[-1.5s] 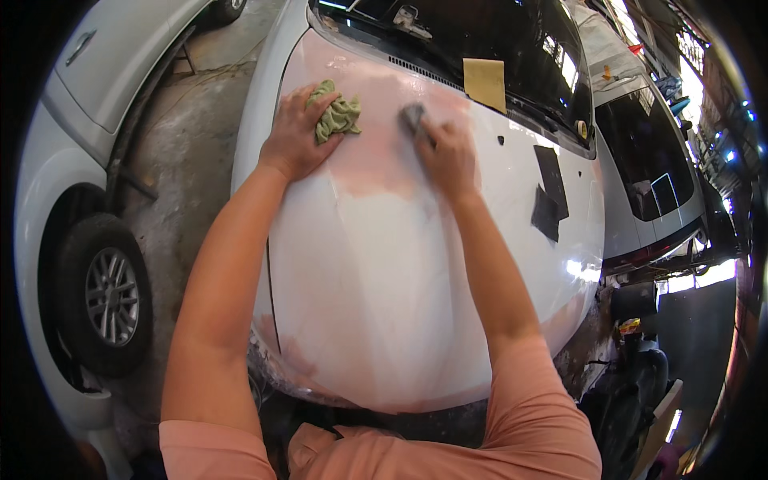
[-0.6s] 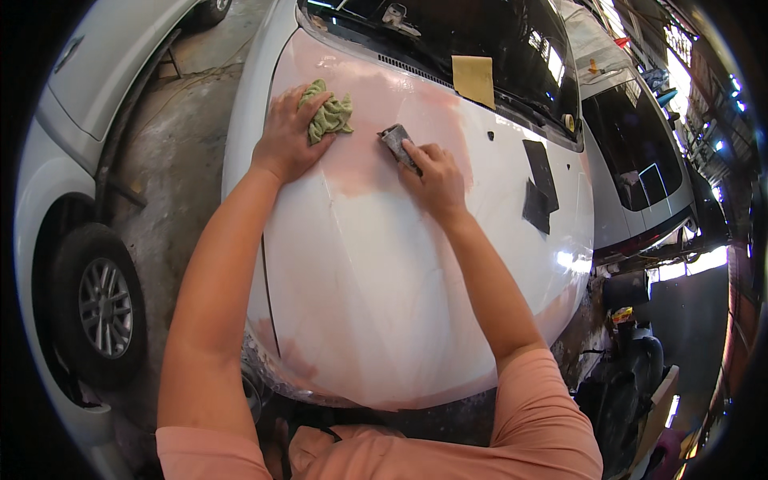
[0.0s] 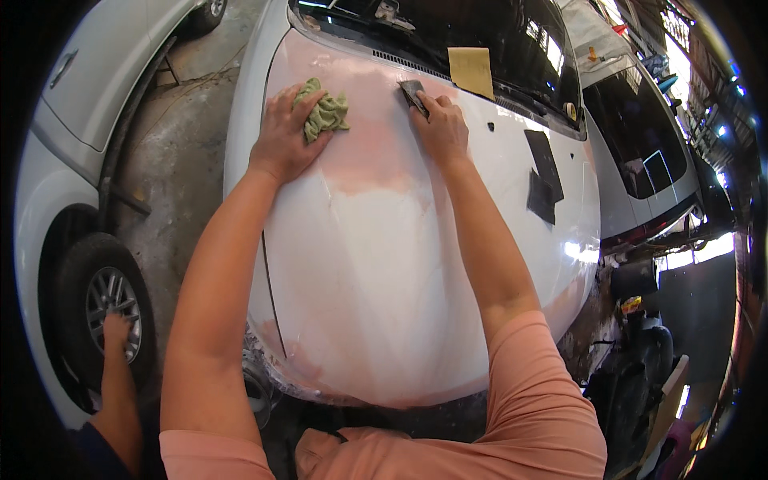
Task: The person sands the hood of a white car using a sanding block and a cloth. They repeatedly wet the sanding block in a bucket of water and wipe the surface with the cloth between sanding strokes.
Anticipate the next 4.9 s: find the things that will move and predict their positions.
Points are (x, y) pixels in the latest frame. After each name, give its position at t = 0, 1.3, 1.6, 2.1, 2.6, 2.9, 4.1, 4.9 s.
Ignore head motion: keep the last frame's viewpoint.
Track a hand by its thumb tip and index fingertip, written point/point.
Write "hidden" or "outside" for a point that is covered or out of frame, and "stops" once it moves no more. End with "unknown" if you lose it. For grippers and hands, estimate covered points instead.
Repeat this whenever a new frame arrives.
green cloth: (323, 112) (306, 114) (326, 114) (326, 71) (464, 278) (445, 364) outside outside
sanding block wrapped in dark sandpaper: (415, 97) (390, 141) (406, 93) (485, 345) (512, 404) (496, 381) (272, 409) (246, 390)
left hand: (325, 134)/(323, 93) (309, 134)/(306, 91) (327, 136)/(327, 93) (329, 80)/(321, 58) (457, 294)/(469, 278) (445, 376)/(441, 363) outside outside/(159, 479)
right hand: (414, 117)/(418, 98) (400, 157)/(397, 136) (413, 111)/(412, 90) (485, 359)/(493, 340) (506, 414)/(516, 401) (496, 391)/(499, 376) (278, 415)/(269, 403) (248, 398)/(247, 383)

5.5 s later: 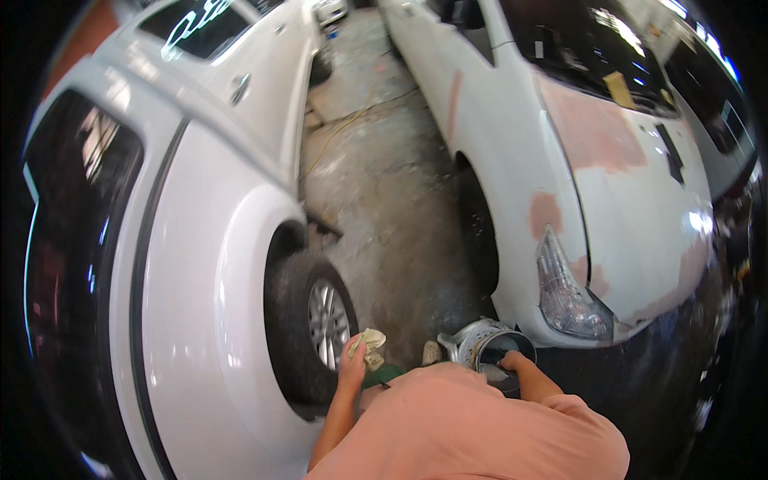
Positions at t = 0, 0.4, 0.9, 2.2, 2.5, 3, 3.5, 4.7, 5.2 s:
green cloth: (370, 347) (382, 268) (466, 208) (648, 180) (653, 153) (609, 71) (609, 71) (657, 139) (653, 114)
sanding block wrapped in dark sandpaper: (497, 358) (496, 370) (481, 381) hidden hidden (621, 172) (624, 143) (622, 149) (618, 143)
left hand: (363, 343)/(363, 337) (376, 261)/(376, 261) (462, 214)/(463, 213) (617, 189)/(634, 167) (622, 192)/(635, 170) (629, 148)/(634, 166) (629, 120)/(637, 136) (618, 151)/(627, 151) (613, 141)/(620, 146)
right hand: (496, 365)/(506, 363) (493, 373)/(501, 379) (480, 379)/(482, 387) (476, 362)/(474, 369) (507, 379)/(503, 386) (626, 183)/(623, 167) (627, 155)/(626, 136) (648, 169)/(656, 178) (658, 152)/(663, 167)

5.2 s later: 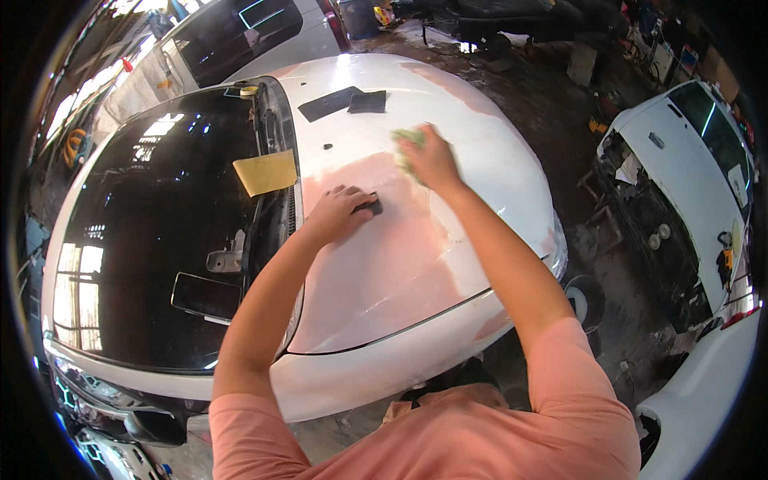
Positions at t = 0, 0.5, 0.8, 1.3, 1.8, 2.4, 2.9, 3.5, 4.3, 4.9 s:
green cloth: (408, 146) (508, 177) (494, 177) (500, 175) (494, 176) (490, 178) (500, 179) (493, 177) (481, 173) (487, 180)
sanding block wrapped in dark sandpaper: (367, 206) (370, 203) (389, 192) (367, 208) (362, 206) (389, 190) (378, 206) (388, 191) (378, 201) (403, 178)
left hand: (368, 216)/(370, 202) (368, 213)/(372, 200) (386, 202)/(391, 188) (364, 218)/(370, 203) (363, 214)/(369, 200) (386, 200)/(392, 186) (375, 215)/(381, 202) (384, 203)/(388, 190) (382, 209)/(382, 196) (405, 191)/(402, 183)
right hand: (400, 140)/(413, 134) (491, 185)/(510, 169) (482, 186)/(500, 168) (491, 186)/(510, 169) (488, 184)/(508, 168) (486, 183)/(506, 166) (492, 184)/(513, 167) (485, 183)/(505, 165) (481, 184)/(499, 164) (498, 176)/(513, 162)

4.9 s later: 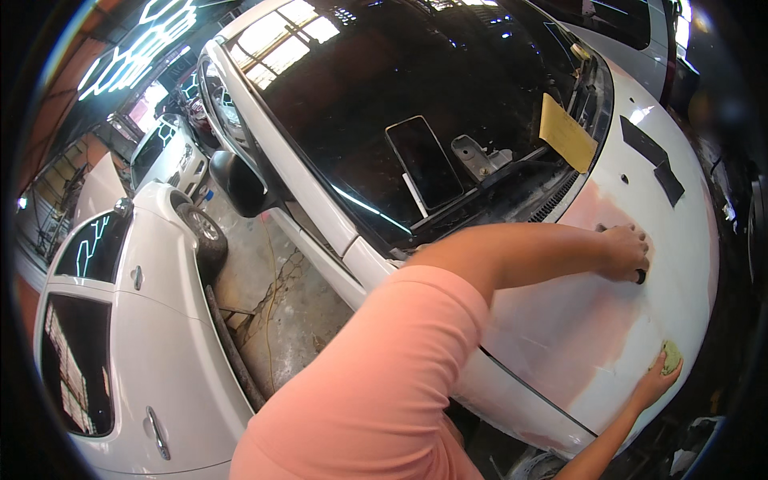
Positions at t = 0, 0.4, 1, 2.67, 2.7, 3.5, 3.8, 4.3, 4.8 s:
green cloth: (671, 356) (668, 351) (682, 374) (676, 366) (677, 366) (677, 368) (677, 362) (676, 362) (674, 396)
sanding block wrapped in dark sandpaper: (638, 271) (638, 250) (620, 280) (602, 264) (599, 261) (596, 254) (631, 277) (666, 309) (571, 268)
left hand: (630, 282)/(633, 272) (634, 257)/(635, 248) (616, 287)/(624, 274) (595, 268)/(609, 266) (589, 263)/(603, 261) (591, 260)/(604, 256) (622, 280)/(633, 275) (661, 312)/(669, 306) (597, 228)/(598, 214)
right hand: (667, 353)/(681, 357) (658, 348)/(676, 351) (660, 356)/(680, 363) (661, 355)/(681, 364) (661, 355)/(681, 364) (662, 355)/(681, 363) (660, 350)/(681, 356) (661, 349)/(680, 356) (646, 369)/(668, 363)

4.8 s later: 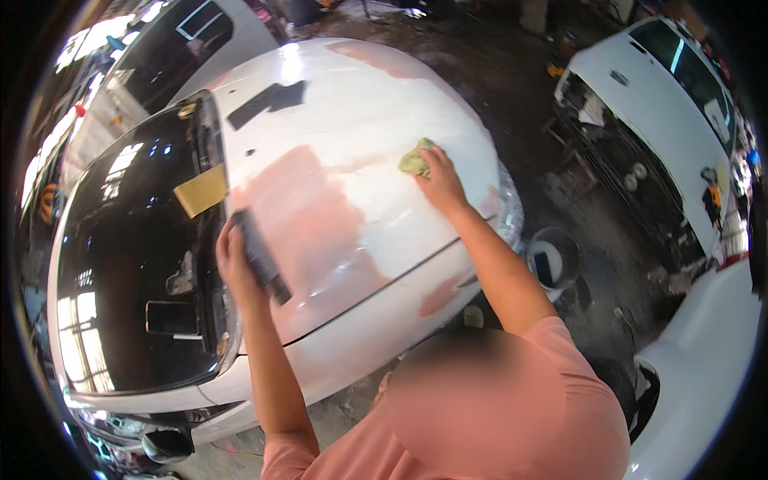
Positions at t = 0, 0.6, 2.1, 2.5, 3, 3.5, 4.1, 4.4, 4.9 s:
green cloth: (415, 160) (547, 262) (260, 292) (267, 181) (362, 152) (376, 159) stops
sanding block wrapped in dark sandpaper: (260, 256) (223, 334) (272, 323) (279, 321) stops
left hand: (231, 230)/(233, 219) (199, 315)/(205, 291) (249, 309)/(228, 294) (259, 308)/(238, 291) (252, 308)/(231, 293) (255, 301)/(236, 286) (253, 293)/(236, 278) (253, 307)/(234, 291) (255, 301)/(237, 286)
right hand: (415, 175)/(419, 149) (542, 264)/(552, 259) (293, 296)/(273, 275) (262, 191)/(262, 173) (352, 165)/(356, 144) (262, 190)/(266, 164) (318, 157)/(330, 131) (267, 231)/(269, 202) (267, 221)/(271, 190)

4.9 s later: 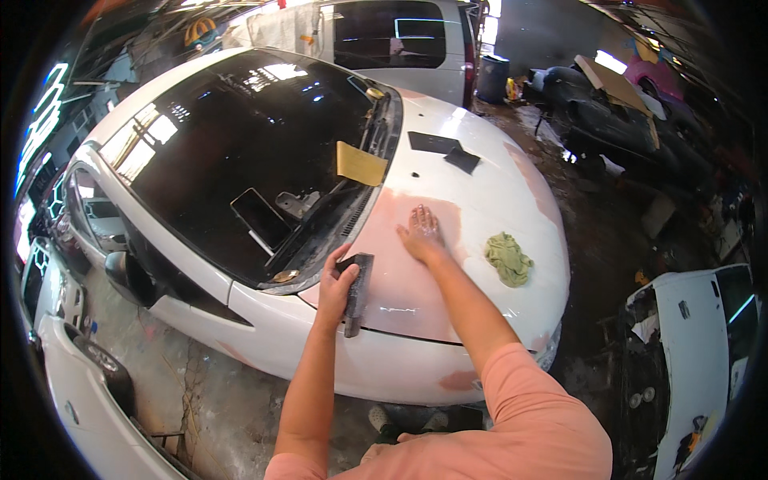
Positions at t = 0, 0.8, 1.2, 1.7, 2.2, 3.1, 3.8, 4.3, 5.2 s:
sanding block wrapped in dark sandpaper: (358, 294) (359, 294) (358, 294) (357, 293) (336, 292) (343, 296) (350, 292) (351, 291) (492, 323)
left hand: (357, 268)/(349, 245) (358, 269)/(351, 244) (357, 270)/(347, 246) (356, 267)/(349, 244) (314, 259)/(323, 242) (329, 264)/(333, 244) (342, 260)/(342, 241) (344, 259)/(342, 241) (472, 331)/(474, 297)
right hand: (397, 226)/(415, 208) (418, 255)/(435, 235) (418, 206)/(436, 192) (384, 238)/(402, 215) (367, 259)/(378, 231) (384, 267)/(399, 242) (390, 252)/(405, 229) (404, 322)/(412, 293) (507, 328)/(502, 333)

